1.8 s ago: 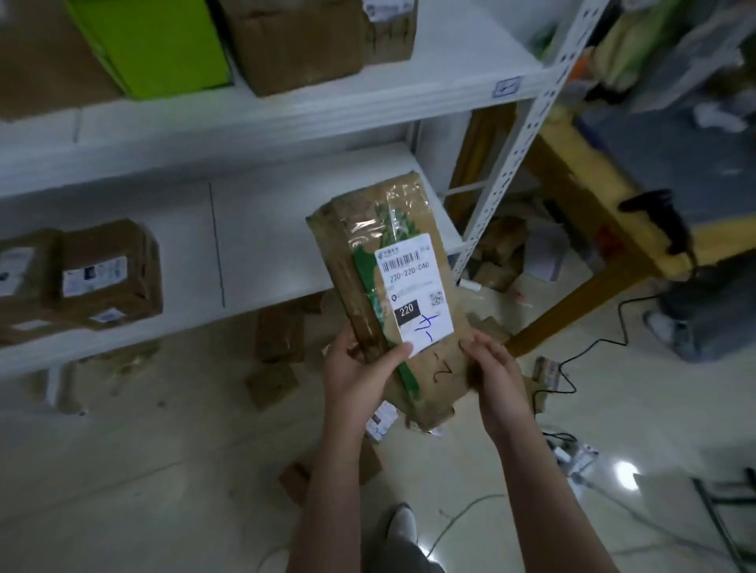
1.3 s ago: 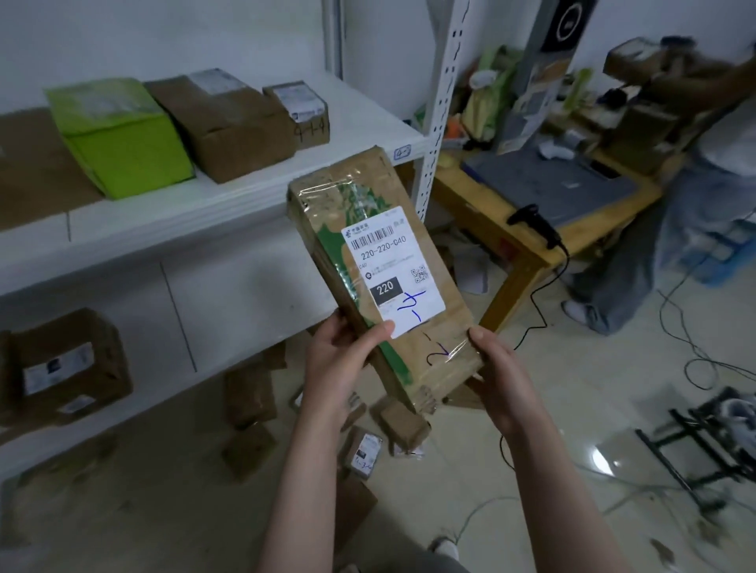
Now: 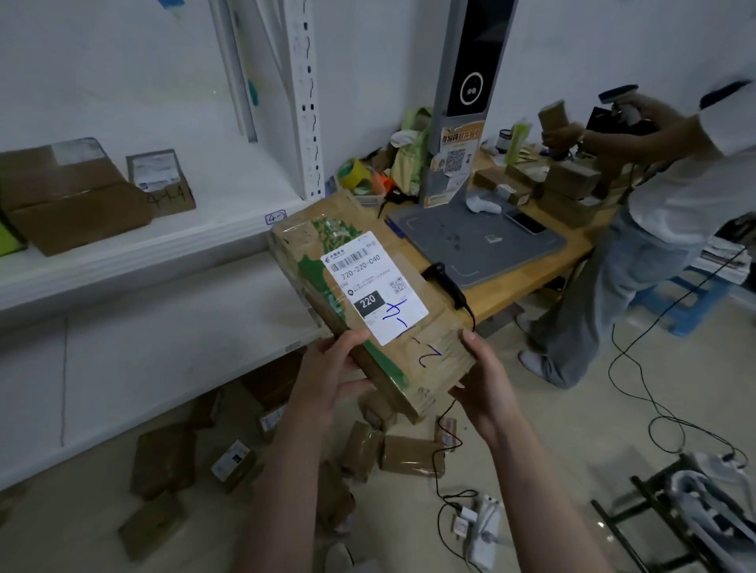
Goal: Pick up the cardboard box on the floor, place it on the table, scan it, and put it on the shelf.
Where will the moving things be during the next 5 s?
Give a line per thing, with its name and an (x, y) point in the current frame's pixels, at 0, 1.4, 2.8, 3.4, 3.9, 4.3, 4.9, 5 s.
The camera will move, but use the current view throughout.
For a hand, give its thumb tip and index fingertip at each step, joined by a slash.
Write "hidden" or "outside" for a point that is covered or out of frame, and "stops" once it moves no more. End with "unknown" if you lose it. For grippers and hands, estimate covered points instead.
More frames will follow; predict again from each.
long cardboard box with green print: (369, 298) (370, 225) (342, 239) (343, 239) (346, 243) (365, 249) (395, 252) (392, 253)
black corded barcode scanner: (445, 284) (441, 276) (383, 227) (387, 231) (389, 233) (424, 249) (442, 278) (442, 277)
left hand: (369, 332)/(372, 334) (398, 239)/(360, 255) (380, 263)/(345, 266) (381, 260)/(345, 262) (382, 264)/(346, 264) (391, 267)/(360, 267) (410, 275)/(397, 264) (410, 275)/(394, 267)
right hand: (456, 334)/(437, 339) (444, 265)/(448, 270) (389, 242)/(394, 235) (393, 246)/(397, 241) (393, 249)/(395, 242) (425, 262)/(426, 252) (447, 288)/(452, 282) (447, 288)/(455, 281)

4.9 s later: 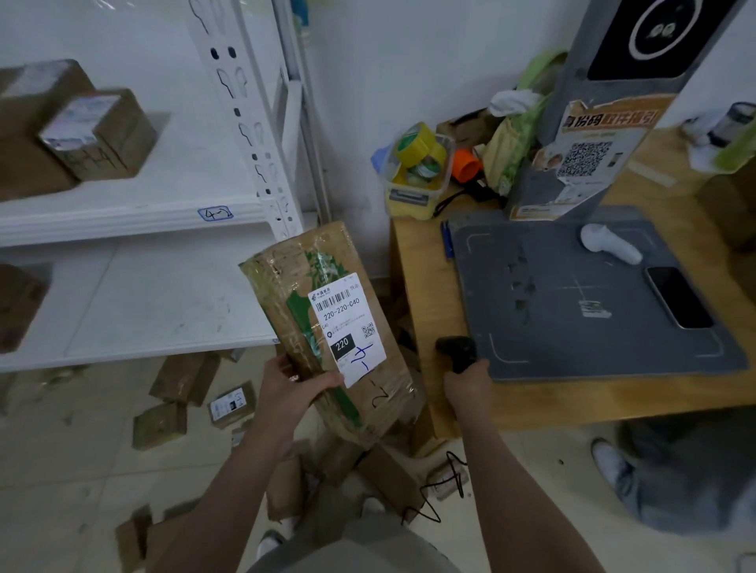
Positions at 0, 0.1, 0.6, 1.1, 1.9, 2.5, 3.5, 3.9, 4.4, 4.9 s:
long cardboard box with green print: (333, 331) (330, 330) (275, 332) (98, 415) outside (11, 380) (80, 326) (86, 307) (73, 300) (68, 304)
black corded barcode scanner: (458, 354) (459, 353) (459, 371) stops
left hand: (343, 377)/(321, 356) (343, 377)/(319, 357) (268, 382)/(250, 365) outside outside outside outside outside/(10, 356) (11, 345)/(22, 343) (73, 376)/(83, 378)
right hand: (452, 377)/(470, 368) (452, 378)/(475, 368) (365, 331)/(386, 318) (82, 441)/(104, 438) outside outside (24, 359)/(35, 360) (41, 341)/(53, 336) (23, 352)/(23, 346) (117, 405)/(113, 395)

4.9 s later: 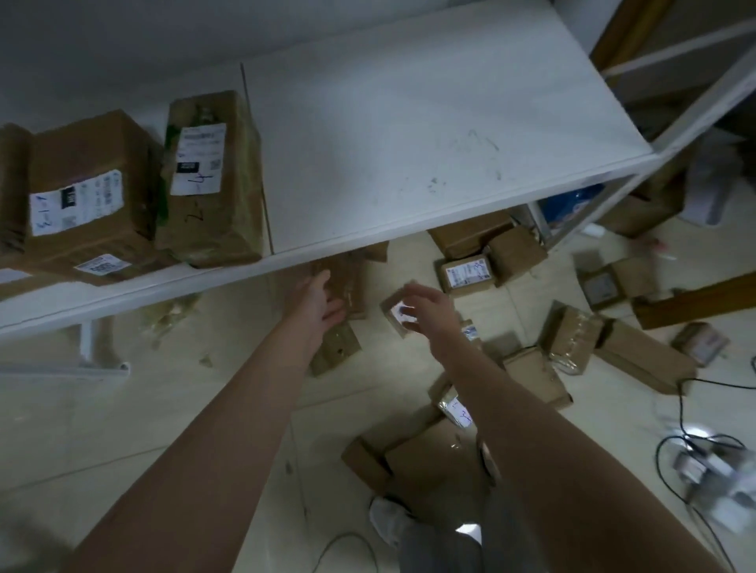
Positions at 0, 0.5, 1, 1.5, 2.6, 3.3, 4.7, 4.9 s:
small cardboard box with 15H label: (535, 377) (535, 377) (535, 377) (523, 371) hidden hidden outside outside
left hand: (330, 273)/(327, 279) (497, 311)/(497, 320) (539, 351)/(537, 358) (498, 359)/(492, 361) unknown
right hand: (407, 305)/(399, 293) (563, 354)/(570, 348) (544, 391)/(577, 375) (522, 405)/(555, 367) unknown

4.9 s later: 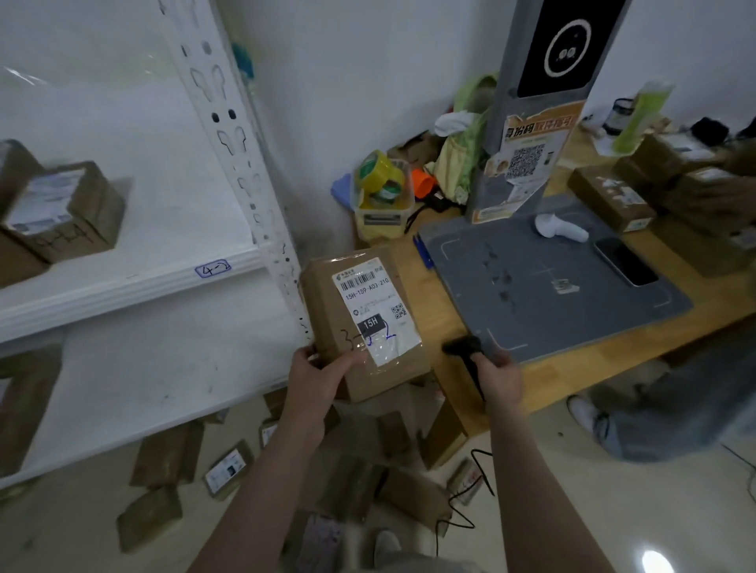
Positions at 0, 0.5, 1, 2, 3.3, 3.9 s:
black corded barcode scanner: (468, 356) (468, 353) (433, 315) (368, 338) (470, 354) (470, 355)
small cardboard box with 15H label: (366, 323) (361, 325) (341, 336) (321, 330) (329, 350) (328, 349)
left hand: (364, 349)/(328, 341) (361, 350)/(326, 342) (346, 362)/(307, 350) (327, 368)/(280, 342) (332, 374)/(291, 362) (328, 378)/(297, 365)
right hand: (475, 353)/(487, 353) (471, 379)/(470, 376) (425, 341)/(431, 326) (351, 375)/(354, 373) (467, 380)/(470, 363) (465, 374)/(480, 363)

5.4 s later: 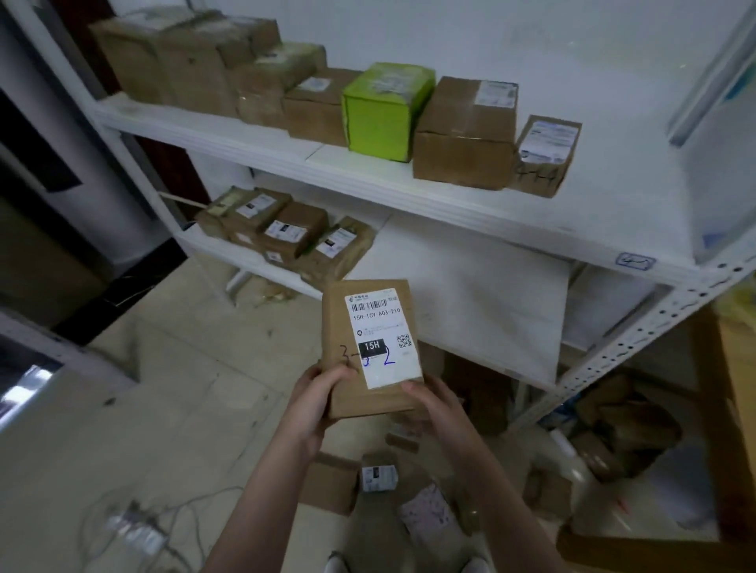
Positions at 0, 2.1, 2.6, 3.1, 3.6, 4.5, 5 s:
small cardboard box with 15H label: (371, 347) (365, 271) stops
large cardboard box marked 4-3-24: (365, 347) (365, 347) (365, 347) (365, 347) (368, 345) (366, 388) (366, 406)
left hand: (355, 372)/(351, 364) (320, 321)/(322, 323) (304, 373)/(304, 376) (346, 369)/(328, 364) (369, 364)/(349, 334) (365, 381)/(355, 389) (325, 400)/(346, 421)
right hand: (399, 379)/(406, 368) (364, 298)/(376, 294) (360, 363)/(365, 359) (362, 369)/(368, 369) (373, 354)/(370, 356) (388, 386)/(386, 388) (404, 434)/(398, 433)

